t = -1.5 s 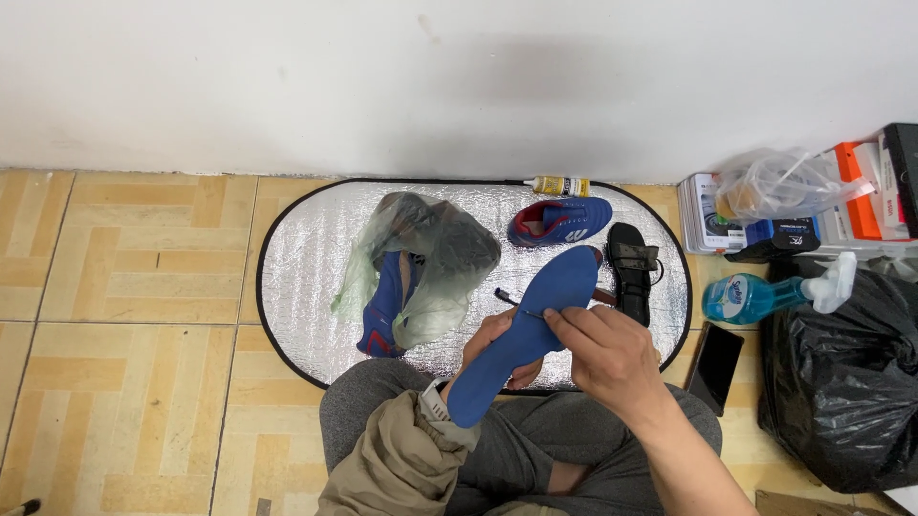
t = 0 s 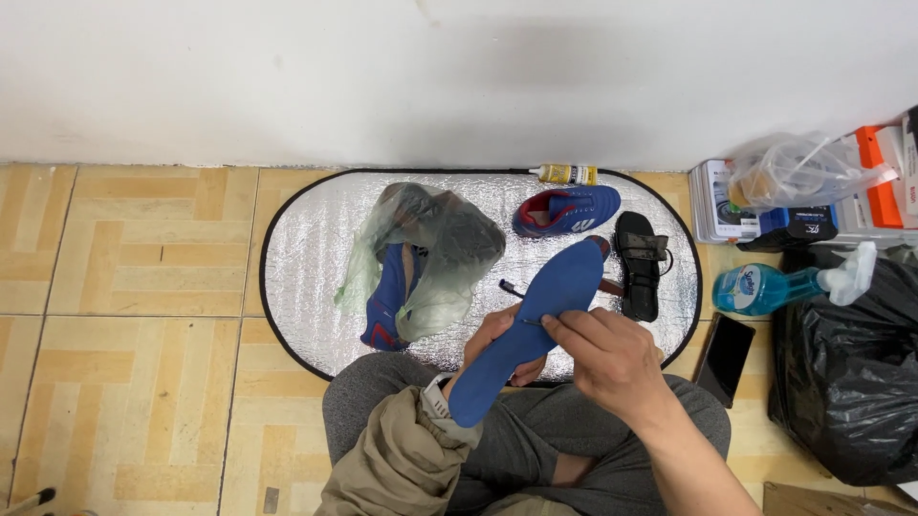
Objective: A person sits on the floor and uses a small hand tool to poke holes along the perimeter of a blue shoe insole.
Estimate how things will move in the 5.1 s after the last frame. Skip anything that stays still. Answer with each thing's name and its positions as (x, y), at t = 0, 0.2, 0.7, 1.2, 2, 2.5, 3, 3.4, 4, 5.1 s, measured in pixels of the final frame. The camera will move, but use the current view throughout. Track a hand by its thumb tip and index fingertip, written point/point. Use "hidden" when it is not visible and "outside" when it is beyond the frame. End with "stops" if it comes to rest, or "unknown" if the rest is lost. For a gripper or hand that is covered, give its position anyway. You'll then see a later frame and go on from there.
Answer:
blue shoe insole: (529, 327) (532, 328) (531, 324) (534, 322) (530, 324) (532, 327) (534, 324) (531, 322) (528, 317) (512, 297)
wooden-handled awl: (554, 325) (557, 319) (550, 315) (545, 321) (547, 323) (547, 327) (559, 329) (578, 339) (570, 349) (576, 334)
left hand: (501, 310)/(531, 343) (504, 310)/(532, 340) (502, 305)/(530, 337) (504, 306)/(538, 331) (502, 307)/(531, 334) (500, 307)/(532, 333) (501, 305)/(535, 331) (499, 305)/(534, 326) (493, 303)/(533, 324) (489, 289)/(531, 292)
right hand: (590, 321)/(544, 322) (590, 319)/(547, 319) (588, 316)/(543, 317) (587, 318)/(544, 319) (583, 317)/(540, 319) (580, 327)/(540, 328) (589, 333)/(546, 330) (593, 334)/(557, 324) (598, 344)/(557, 335) (559, 309)/(561, 305)

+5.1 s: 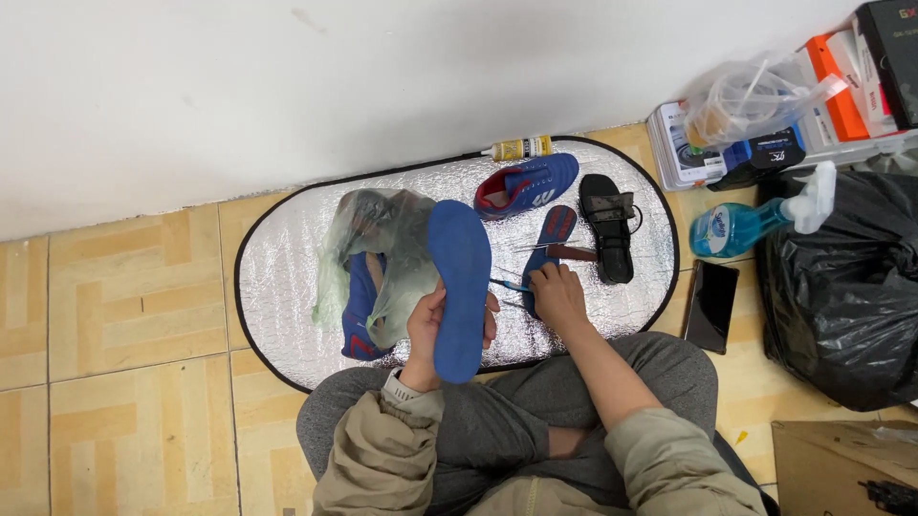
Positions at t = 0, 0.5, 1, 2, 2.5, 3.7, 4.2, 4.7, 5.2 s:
blue shoe insole: (460, 288) (455, 291) (456, 291) (458, 315) (471, 291) (484, 314) (475, 303) stops
wooden-handled awl: (536, 311) (538, 339) stops
blue and white toothbrush: (522, 290) (520, 291) (492, 314) (565, 245) (494, 353) (577, 247) (533, 306) (498, 352) (549, 271)
left hand: (435, 284)/(480, 279) (426, 295)/(463, 289) (428, 293)/(464, 287) (444, 292)/(479, 282) (447, 282)/(481, 270) (458, 311)/(498, 281) (452, 296)/(479, 270) (451, 299)/(482, 281) (450, 291)/(484, 296)
right hand: (532, 286)/(534, 281) (525, 296)/(530, 290) (521, 324)/(524, 317) (570, 274)/(580, 276) (527, 325)/(531, 343) (580, 272)/(587, 279) (553, 322)/(553, 338) (536, 332)/(533, 341) (557, 286)/(563, 282)

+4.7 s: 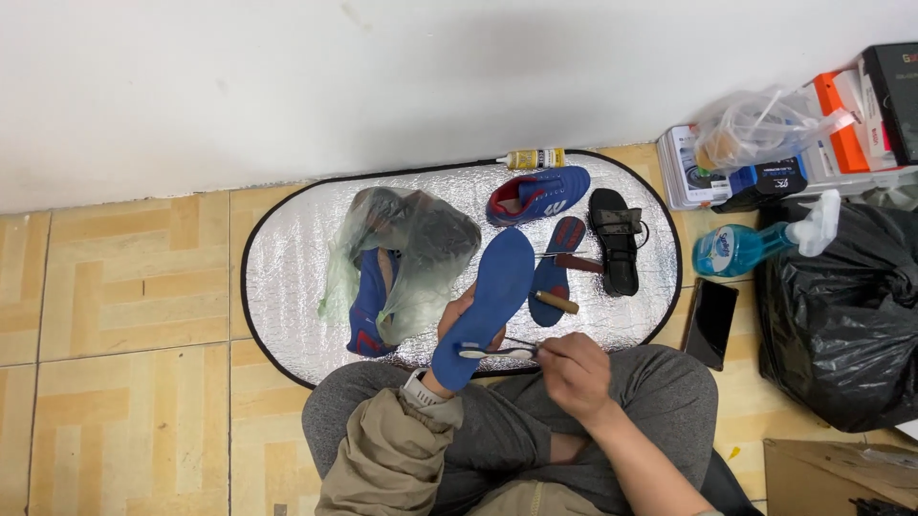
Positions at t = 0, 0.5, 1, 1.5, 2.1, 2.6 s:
blue and white toothbrush: (511, 353) (559, 279) (542, 287) stops
left hand: (466, 299)/(497, 282) (466, 291)/(499, 297) (462, 273)/(493, 306) (463, 274)/(497, 319) (456, 290)/(497, 292) (457, 288)/(498, 297)
right hand: (549, 336)/(546, 344) (566, 294)/(572, 291) (553, 299)/(552, 293) (552, 304)/(551, 297) (551, 299)/(553, 295) (546, 299)/(551, 297)

